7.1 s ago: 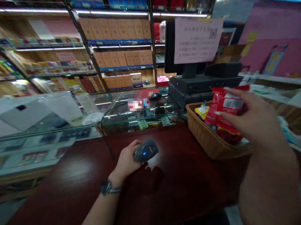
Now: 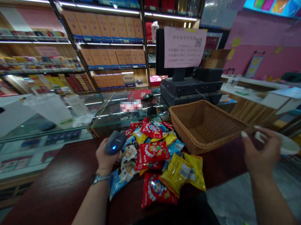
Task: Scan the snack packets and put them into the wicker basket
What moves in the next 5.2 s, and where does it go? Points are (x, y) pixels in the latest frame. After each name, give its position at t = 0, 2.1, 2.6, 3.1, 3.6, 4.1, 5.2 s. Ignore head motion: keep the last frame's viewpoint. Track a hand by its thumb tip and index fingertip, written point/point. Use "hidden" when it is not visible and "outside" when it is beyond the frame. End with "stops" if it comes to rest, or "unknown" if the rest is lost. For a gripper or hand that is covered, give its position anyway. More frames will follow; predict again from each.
dark gray barcode scanner: (115, 142) (52, 142) (113, 129) (118, 128) (114, 128) (109, 128) (116, 128)
large yellow snack packet: (175, 174) (168, 100) (166, 100) (191, 109) hidden hidden hidden
large yellow snack packet: (170, 138) (170, 138) (170, 138) (170, 138) (170, 138) (162, 139) (171, 122)
left hand: (118, 147)/(114, 141) (81, 149)/(80, 136) (123, 138)/(125, 129) (127, 140)/(130, 128) (127, 140)/(126, 126) (122, 140)/(120, 123) unknown
right hand: (240, 135)/(258, 125) (172, 102)/(177, 96) (173, 99)/(175, 96) (198, 105)/(197, 103) (178, 121)/(174, 118) (159, 138)/(163, 134) (184, 114)/(177, 117)

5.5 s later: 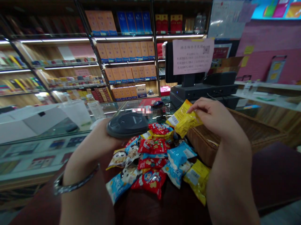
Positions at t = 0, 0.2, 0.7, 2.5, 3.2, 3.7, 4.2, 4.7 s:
dark gray barcode scanner: (128, 124) (117, 120) (109, 118) (126, 125) (116, 120) (115, 120) (121, 123) (117, 123)
large yellow snack packet: (184, 119) (206, 114) (216, 143) (216, 143) (216, 143) (216, 143) (216, 143) hidden
large yellow snack packet: (160, 136) (160, 136) (160, 136) (172, 114) (213, 136) (213, 136) (213, 136) hidden
red snack packet: (153, 146) (153, 146) (153, 146) (153, 146) (153, 150) (157, 131) (162, 111) (210, 94)
left hand: (129, 139)/(133, 131) (126, 132)/(127, 120) (122, 131)/(122, 116) (129, 138)/(133, 130) (124, 133)/(126, 119) (123, 133)/(125, 120) (125, 136)/(127, 127) (124, 135)/(127, 123)
right hand: (199, 111)/(189, 113) (219, 109)/(211, 108) (200, 115)/(198, 112) (185, 107)/(182, 110) (160, 146)/(158, 136) unknown

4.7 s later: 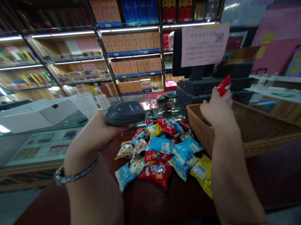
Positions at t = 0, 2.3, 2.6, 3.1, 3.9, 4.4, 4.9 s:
red snack packet: (224, 85) (249, 136) stops
light blue snack packet: (179, 128) hidden (173, 117) (169, 111) hidden hidden hidden
small yellow snack packet: hidden (164, 128) (164, 128) (164, 128) (161, 130) (163, 127) (173, 106)
left hand: (132, 126)/(135, 114) (133, 126)/(136, 114) (133, 126)/(135, 115) (131, 128)/(134, 119) (133, 127)/(135, 116) (130, 126)/(133, 116) (132, 131)/(136, 123)

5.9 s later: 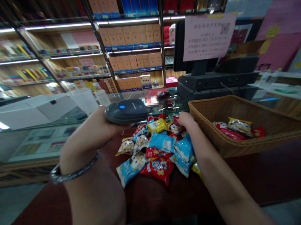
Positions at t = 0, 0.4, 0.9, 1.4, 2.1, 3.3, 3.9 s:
red snack packet: (177, 125) (171, 107) (184, 102) (246, 129) stops
light blue snack packet: (162, 142) (162, 142) (162, 142) (162, 142) (166, 110) (218, 121) (218, 121)
light blue snack packet: (184, 148) (184, 148) (184, 148) (184, 148) (184, 148) hidden (171, 110)
left hand: (133, 125)/(135, 116) (133, 128)/(137, 122) (131, 125)/(134, 115) (132, 125)/(135, 116) (133, 128)/(137, 117) (133, 128)/(136, 117) (135, 129)/(137, 119)
right hand: (176, 121)/(178, 120) (176, 101)/(172, 104) (193, 97)/(189, 103) (163, 134)/(164, 126) (165, 111)/(164, 108) unknown

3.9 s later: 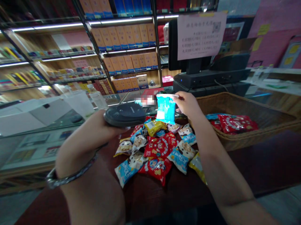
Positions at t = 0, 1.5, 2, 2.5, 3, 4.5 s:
dark gray barcode scanner: (125, 114) (119, 112) (125, 114) (121, 112) (121, 112) (120, 116)
light blue snack packet: (166, 109) (227, 114) stops
small yellow snack packet: (155, 127) (157, 128) (166, 116) (189, 88) (235, 122) (235, 122)
red snack packet: (160, 146) (160, 146) (160, 146) (160, 146) (155, 149) (164, 109)
left hand: (131, 129)/(133, 119) (126, 125)/(129, 115) (129, 128)/(131, 121) (126, 126)/(129, 115) (128, 126)/(129, 115) (129, 131)/(132, 120)
right hand: (172, 98)/(171, 99) (163, 138)/(161, 125) (168, 117)/(165, 112) (193, 94)/(192, 84) (155, 155)/(151, 137) (172, 101)/(162, 100)

